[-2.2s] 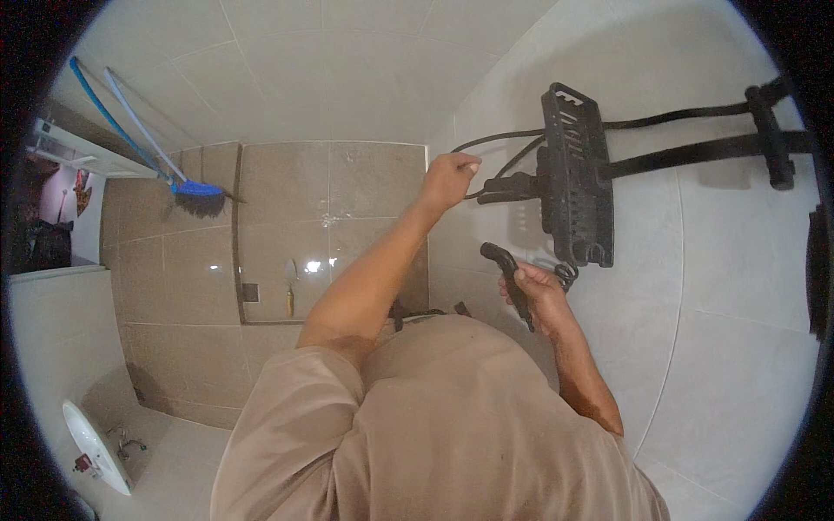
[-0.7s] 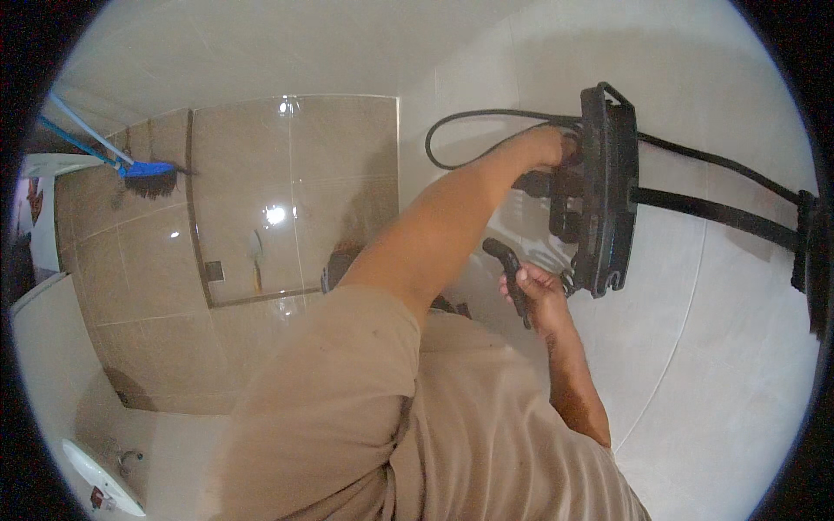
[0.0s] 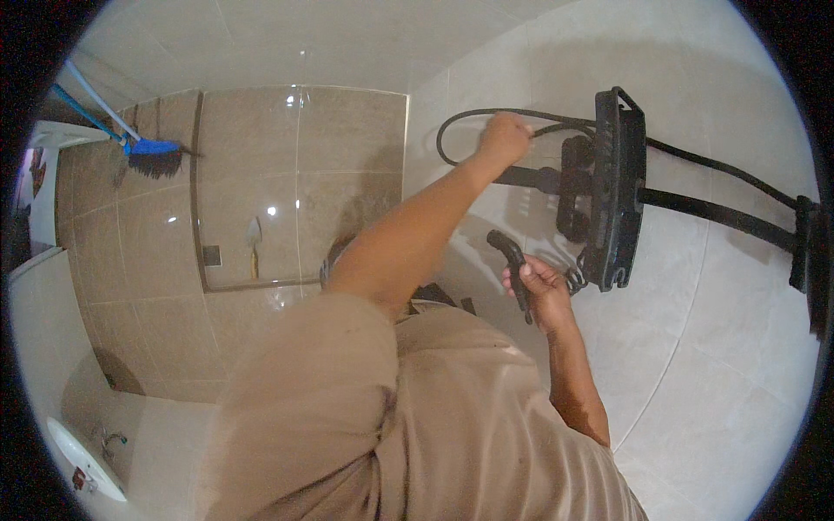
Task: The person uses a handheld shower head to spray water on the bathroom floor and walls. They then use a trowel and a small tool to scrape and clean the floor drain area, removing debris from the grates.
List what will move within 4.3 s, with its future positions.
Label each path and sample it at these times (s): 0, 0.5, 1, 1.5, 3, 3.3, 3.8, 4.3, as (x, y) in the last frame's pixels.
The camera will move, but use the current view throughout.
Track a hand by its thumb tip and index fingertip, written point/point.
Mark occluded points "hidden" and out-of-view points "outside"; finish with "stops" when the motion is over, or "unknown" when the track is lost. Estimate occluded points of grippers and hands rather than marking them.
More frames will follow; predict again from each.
black handheld spray nozzle: (517, 267) (496, 249) (499, 236) (501, 241) (497, 227) (484, 226) hidden hidden
black shower mixer lever: (521, 177) hidden hidden hidden (555, 159) hidden hidden hidden
left hand: (536, 136)/(530, 137) (567, 185)/(565, 154) (549, 174)/(543, 163) (552, 169)/(541, 158) (558, 170)/(552, 152) (546, 162)/(536, 160) (559, 167)/(557, 144) (591, 186)/(598, 165)
right hand: (520, 265)/(509, 258) (501, 249)/(489, 250) (504, 237)/(488, 232) (508, 238)/(492, 245) (505, 248)/(501, 230) (491, 240)/(487, 223) unknown

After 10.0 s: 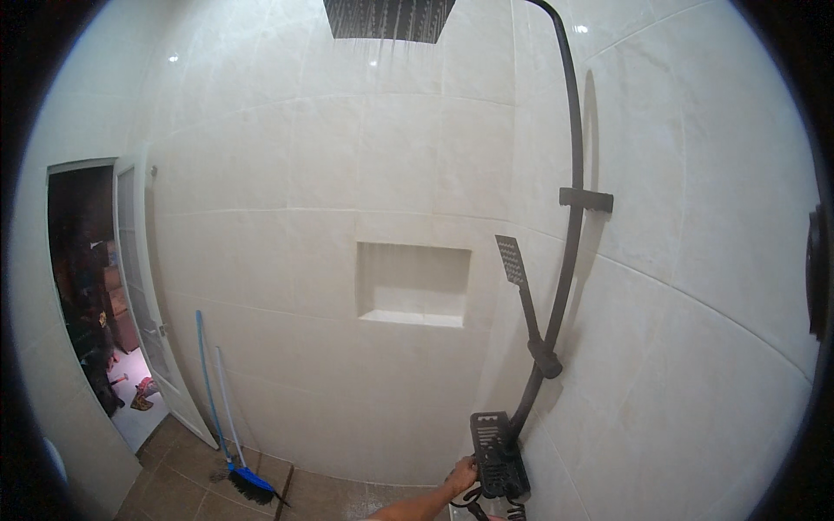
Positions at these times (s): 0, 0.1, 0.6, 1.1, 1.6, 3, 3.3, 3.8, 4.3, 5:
left hand: (481, 466)/(482, 460) (479, 466)/(478, 460) (481, 456)/(489, 462) (482, 461)/(482, 460) (478, 462)/(476, 461) (482, 454)/(489, 460) (482, 454)/(488, 461) (485, 448)/(493, 459) (488, 452)/(485, 465) (477, 469)/(478, 465)

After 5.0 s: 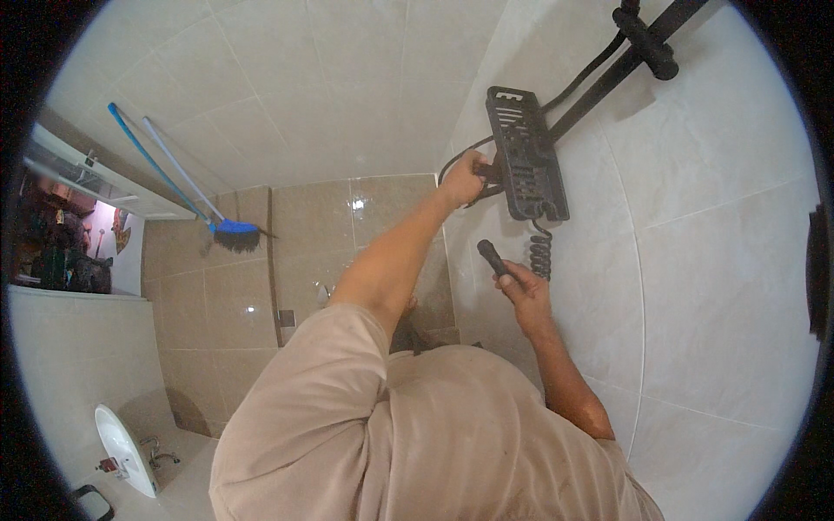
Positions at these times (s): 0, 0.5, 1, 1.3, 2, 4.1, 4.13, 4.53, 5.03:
left hand: (486, 173)/(486, 166) (483, 190)/(480, 180) (484, 194)/(484, 191) (482, 200)/(480, 189) (479, 195)/(478, 175) (430, 227)/(429, 221) (435, 223)/(434, 217) (479, 176)/(477, 164) (485, 169)/(478, 156)

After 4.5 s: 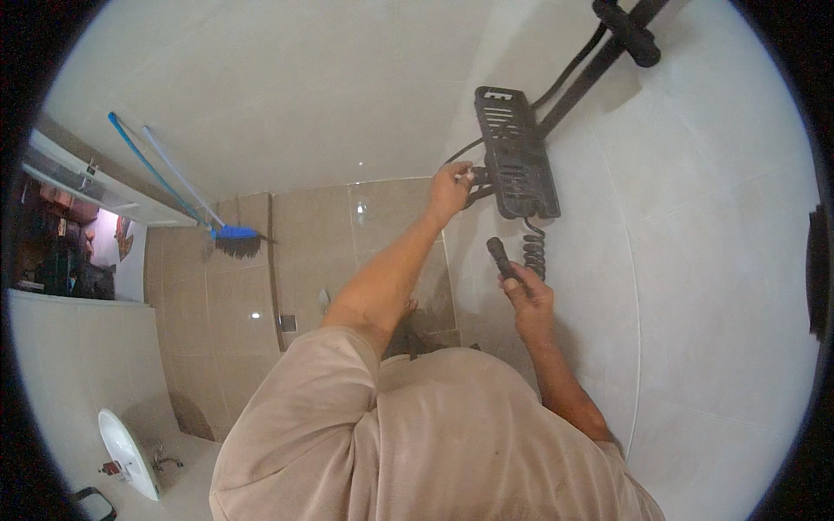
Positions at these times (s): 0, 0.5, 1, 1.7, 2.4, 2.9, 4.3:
left hand: (470, 176)/(468, 165) (477, 169)/(470, 157) (468, 172)/(470, 156) (475, 173)/(476, 159) (474, 171)/(473, 160) (474, 157)/(475, 172) (478, 156)/(483, 165)

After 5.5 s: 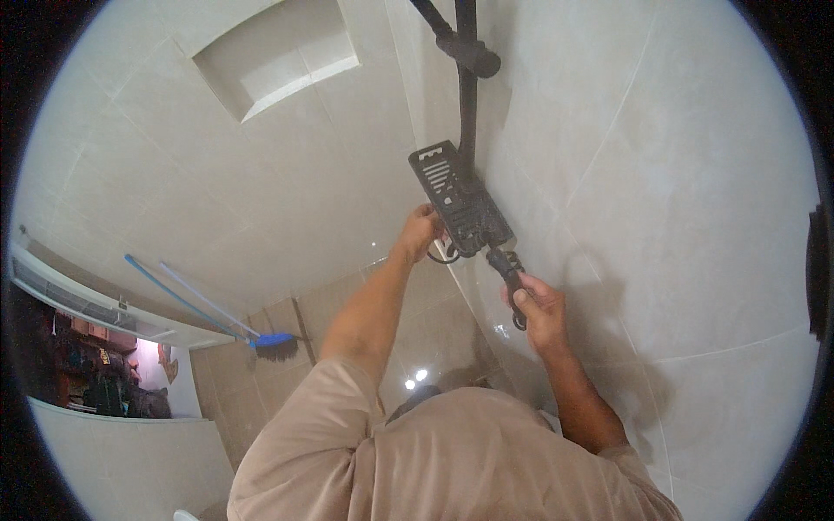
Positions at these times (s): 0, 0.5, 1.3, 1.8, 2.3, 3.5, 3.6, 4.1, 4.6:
black handheld spray nozzle: (512, 280) (504, 282) (492, 301) (492, 303) (491, 302) (518, 304) (518, 304) (516, 303) (513, 301)
right hand: (515, 293)/(510, 278) (508, 294)/(504, 281) (502, 315)/(495, 300) (502, 318)/(496, 302) (499, 316)/(494, 302) (520, 307)/(514, 300) (521, 306)/(513, 301) (519, 301)/(511, 298) (516, 300)/(507, 296)

